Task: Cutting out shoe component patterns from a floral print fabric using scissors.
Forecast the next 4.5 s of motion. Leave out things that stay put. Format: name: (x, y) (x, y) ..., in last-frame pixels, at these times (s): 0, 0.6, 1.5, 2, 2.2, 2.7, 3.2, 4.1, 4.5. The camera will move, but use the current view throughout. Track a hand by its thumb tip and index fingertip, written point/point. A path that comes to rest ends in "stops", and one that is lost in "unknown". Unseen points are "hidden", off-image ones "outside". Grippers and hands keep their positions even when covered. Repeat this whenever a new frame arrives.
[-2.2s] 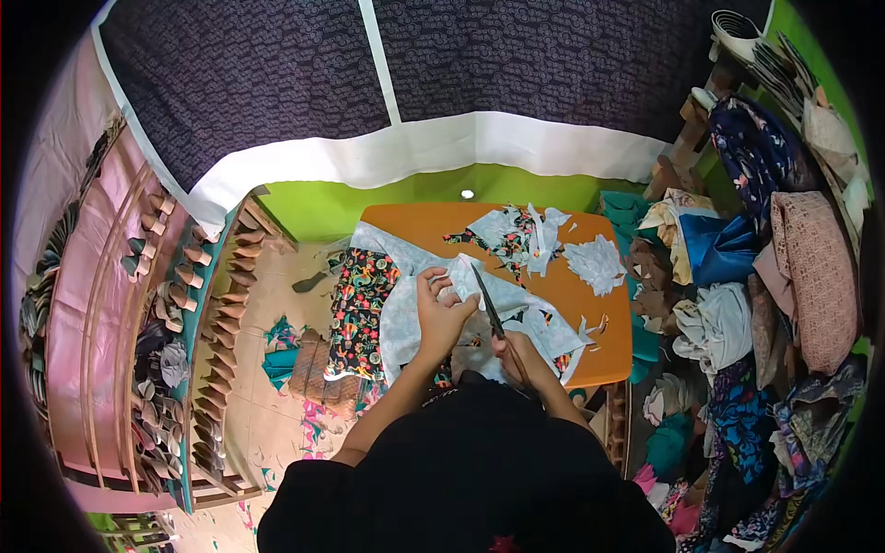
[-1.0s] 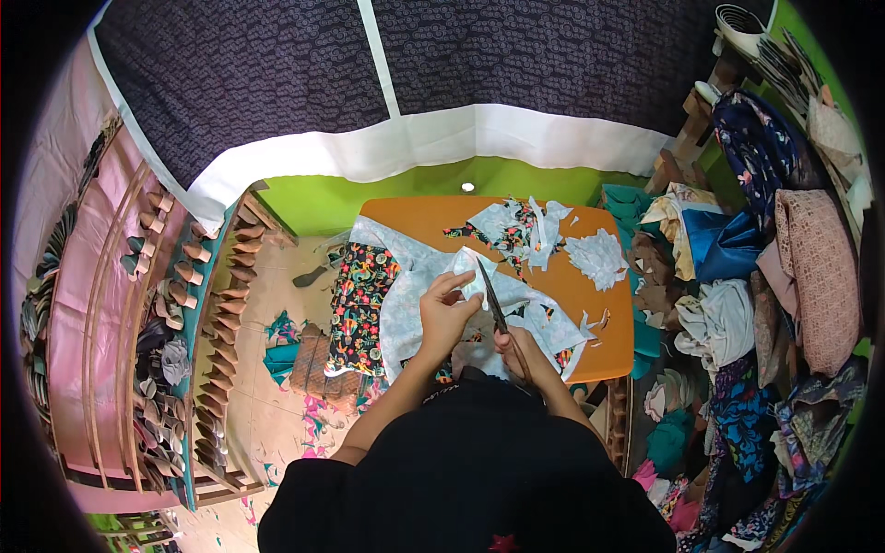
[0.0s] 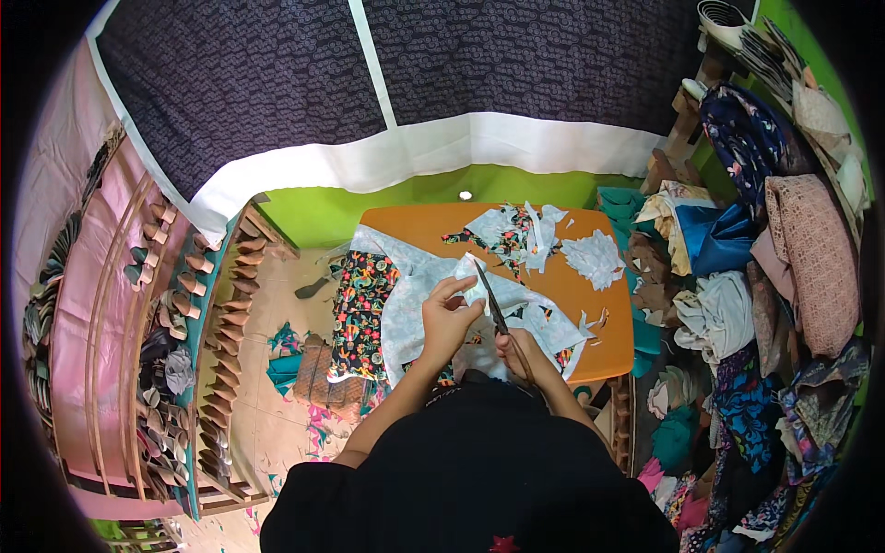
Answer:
left hand: (482, 301)/(476, 279) (486, 304)/(482, 281) (493, 307)/(491, 284) (496, 308)/(491, 284) (496, 312)/(493, 288) (499, 317)/(497, 296) (490, 304)/(486, 293) (487, 293)/(478, 301) (488, 296)/(477, 303)
right hand: (498, 339)/(502, 349) (510, 335)/(504, 343) (524, 329)/(501, 342) (518, 334)/(510, 346) (520, 340)/(516, 349) (520, 346)/(516, 350) (511, 342)/(517, 358) (514, 349)/(510, 353) (515, 342)/(504, 349)

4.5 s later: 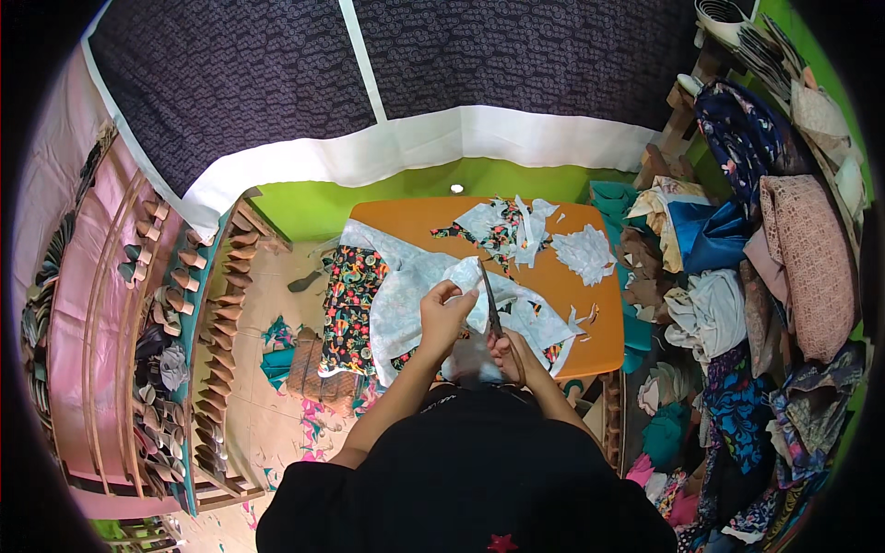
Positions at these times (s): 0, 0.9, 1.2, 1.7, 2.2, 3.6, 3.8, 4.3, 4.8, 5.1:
left hand: (474, 292)/(464, 299) (466, 284)/(458, 295) (467, 286)/(457, 296) (468, 286)/(455, 297) (472, 289)/(460, 301) (469, 288)/(457, 297) (468, 289)/(455, 298) (458, 283)/(448, 294) stops
right hand: (501, 339)/(492, 345) (488, 344)/(495, 348) (486, 346)/(494, 348) (486, 347)/(493, 349) (492, 343)/(492, 346) stops

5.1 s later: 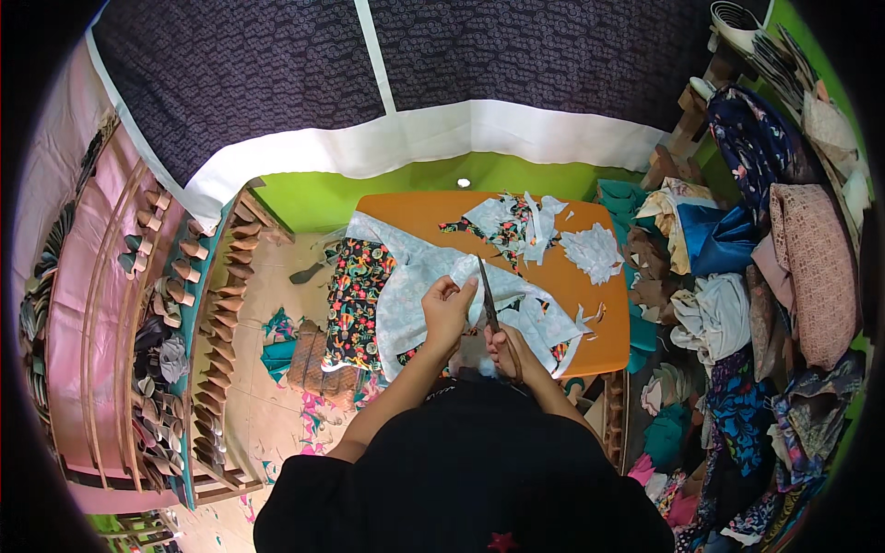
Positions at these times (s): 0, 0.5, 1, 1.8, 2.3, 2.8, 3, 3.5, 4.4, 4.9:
left hand: (472, 280)/(461, 294) (474, 280)/(462, 296) (476, 283)/(462, 300) (478, 284)/(464, 301) (480, 285)/(465, 301) (478, 286)/(464, 300) (479, 287)/(464, 301) (482, 291)/(473, 300) (479, 291)/(468, 300) (479, 299)/(474, 296)

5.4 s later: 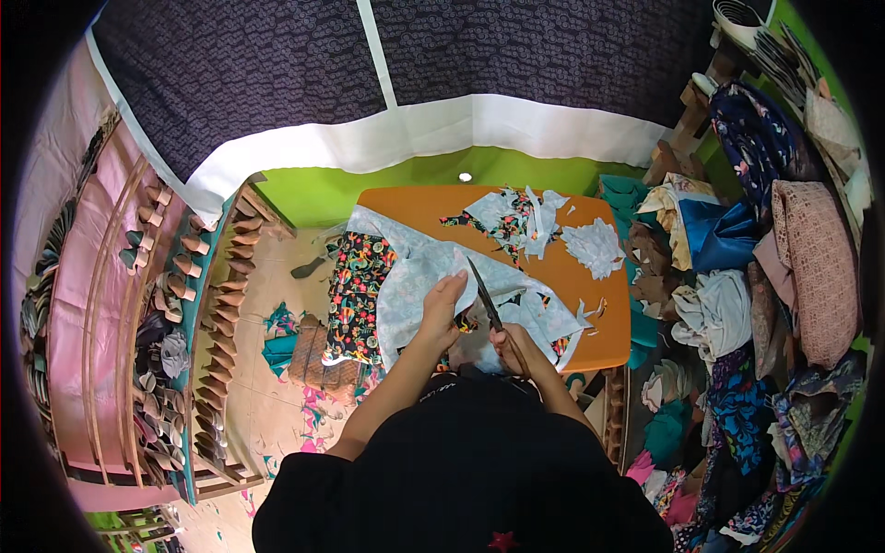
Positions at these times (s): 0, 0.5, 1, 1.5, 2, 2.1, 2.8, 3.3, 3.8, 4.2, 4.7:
left hand: (468, 273)/(461, 283) (474, 280)/(463, 288) (475, 279)/(463, 287) (479, 283)/(467, 291) (479, 281)/(467, 291) (479, 281)/(466, 291) (476, 281)/(463, 294) (476, 280)/(463, 293) (481, 284)/(467, 290) stops
right hand: (497, 336)/(497, 343) (492, 332)/(488, 339) (488, 335)/(493, 336) (503, 334)/(491, 338) (500, 330)/(489, 339) (503, 322)/(483, 336) (506, 332)/(483, 337) (502, 333)/(486, 337) (494, 338)/(489, 335) (518, 334)/(481, 337) (509, 336)/(489, 337)

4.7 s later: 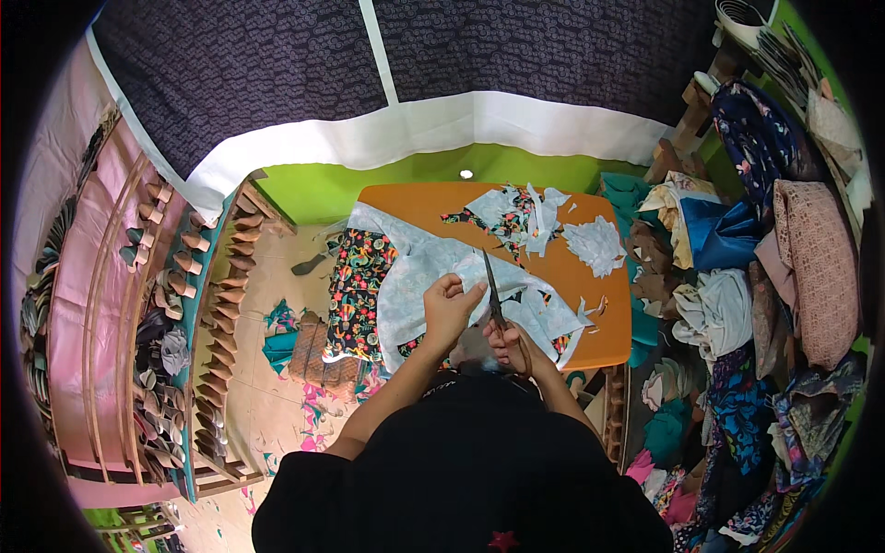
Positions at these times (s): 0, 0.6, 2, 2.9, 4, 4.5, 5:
right hand: (509, 333)/(489, 335) (495, 328)/(485, 330) (496, 333)/(492, 336) (496, 327)/(499, 336) stops

